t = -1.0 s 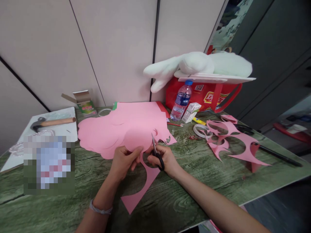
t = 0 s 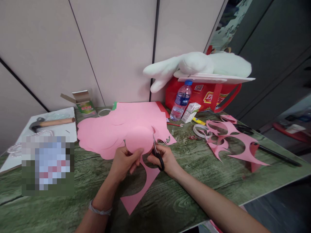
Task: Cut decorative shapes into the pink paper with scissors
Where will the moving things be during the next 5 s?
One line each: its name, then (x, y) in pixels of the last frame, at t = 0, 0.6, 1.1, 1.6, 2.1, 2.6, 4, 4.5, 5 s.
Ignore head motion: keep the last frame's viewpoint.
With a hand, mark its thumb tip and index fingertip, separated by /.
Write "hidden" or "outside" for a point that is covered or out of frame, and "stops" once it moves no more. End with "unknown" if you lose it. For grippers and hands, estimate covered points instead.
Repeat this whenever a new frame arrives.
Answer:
pink paper circle: (139, 140) (139, 139) (138, 138) (130, 138) (132, 138) (130, 139) (136, 143) stops
left hand: (144, 149)/(138, 165) (143, 147)/(137, 163) (141, 145)/(135, 158) (139, 143)/(137, 146) (141, 144)/(139, 150) (140, 143)/(138, 149) (146, 147)/(145, 158) stops
right hand: (144, 159)/(150, 156) (143, 158)/(150, 157) (144, 159)/(151, 158) (147, 152)/(149, 148) (144, 158)/(145, 153) (147, 159)/(147, 155) (147, 165)/(148, 159) (147, 163)/(148, 159) (147, 162)/(148, 159)

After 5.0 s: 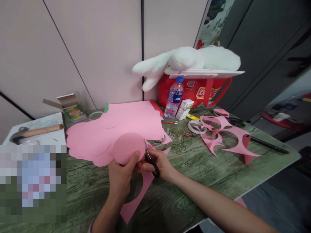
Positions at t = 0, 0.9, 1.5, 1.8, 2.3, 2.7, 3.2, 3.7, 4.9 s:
black-handled scissors: (149, 157) (149, 157) (149, 156) (149, 156) (149, 156) (153, 153) (160, 144) (163, 144) (159, 148)
pink paper circle: (129, 148) (128, 147) (129, 147) (130, 147) (130, 147) (129, 147) (136, 150) (139, 152) (137, 147)
left hand: (140, 152)/(139, 162) (138, 151)/(137, 162) (139, 152)/(137, 164) (139, 152)/(136, 166) (139, 152)/(135, 167) (138, 151)/(135, 165) (144, 156)/(139, 167) (144, 157)/(138, 166) (142, 153)/(142, 160)
right hand: (141, 169)/(143, 164) (140, 167)/(145, 166) (140, 167)/(143, 163) (141, 168)/(144, 163) (141, 168)/(144, 165) (141, 157)/(147, 159) (150, 144)/(151, 147) (151, 144)/(153, 140) (145, 153)/(150, 145)

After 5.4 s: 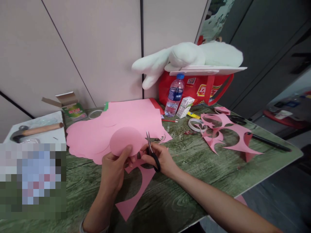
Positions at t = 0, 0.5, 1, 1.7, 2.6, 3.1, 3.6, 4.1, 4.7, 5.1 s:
black-handled scissors: (152, 152) (150, 154) (149, 154) (149, 154) (149, 156) stops
pink paper circle: (126, 142) (130, 144) (131, 144) (130, 144) (130, 146) (128, 147) stops
left hand: (134, 146)/(132, 157) (137, 149)/(136, 159) (138, 150)/(137, 162) (137, 151)/(137, 164) (139, 151)/(138, 165) (138, 153)/(137, 168) (137, 152)/(139, 165) (140, 153)/(139, 169) (139, 154)/(136, 173) (139, 154)/(137, 174)
right hand: (140, 158)/(142, 152) (141, 163)/(145, 160) (140, 164)/(145, 160) (140, 164)/(145, 159) (141, 167)/(144, 162) (140, 168)/(143, 163) (140, 166)/(145, 164) (140, 167)/(143, 167) (139, 171)/(140, 163) (139, 174)/(142, 162)

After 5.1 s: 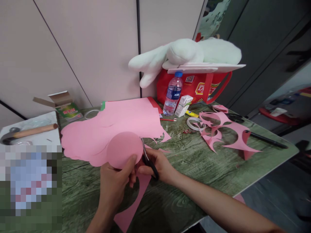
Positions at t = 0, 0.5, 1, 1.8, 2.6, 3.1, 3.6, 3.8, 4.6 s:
left hand: (137, 156)/(134, 177) (137, 156)/(132, 178) (135, 155)/(129, 178) (133, 155)/(125, 174) (134, 158)/(130, 171) (132, 156)/(125, 172) (133, 158)/(128, 171) (134, 157)/(130, 169) (133, 158)/(128, 171)

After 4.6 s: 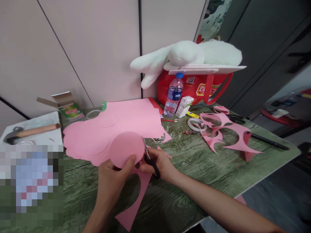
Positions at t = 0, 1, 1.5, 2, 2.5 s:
black-handled scissors: (148, 157) (151, 153) (256, 97) (199, 113) (173, 121)
pink paper circle: (127, 150) (104, 142) stops
pink paper offcut with round holes: (144, 179) (142, 175) (210, 120) (221, 131) (230, 141)
left hand: (134, 158)/(129, 170) (113, 146)/(114, 156) (112, 148)/(113, 152) (111, 147)/(114, 150) (107, 146)/(114, 146)
right hand: (137, 176)/(142, 163) (147, 157)/(144, 152) (229, 101)/(239, 95) unknown

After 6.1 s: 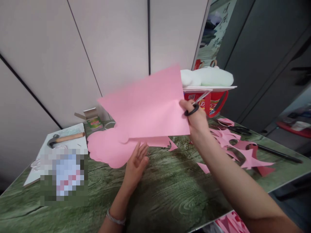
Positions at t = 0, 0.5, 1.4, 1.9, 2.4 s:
black-handled scissors: (195, 106) (185, 134) (153, 165) (155, 162) (163, 155)
large pink paper sheet: (148, 108) (149, 131) (123, 141) (127, 141) (136, 139)
left hand: (146, 156)/(141, 140) (138, 148)/(126, 138) (126, 147)/(122, 141) (132, 146)/(126, 143) (145, 150)/(144, 151)
right hand: (180, 101)/(189, 105) (174, 131)/(181, 133) (144, 182)/(147, 169) (151, 178)/(149, 167) (153, 157)/(155, 158)

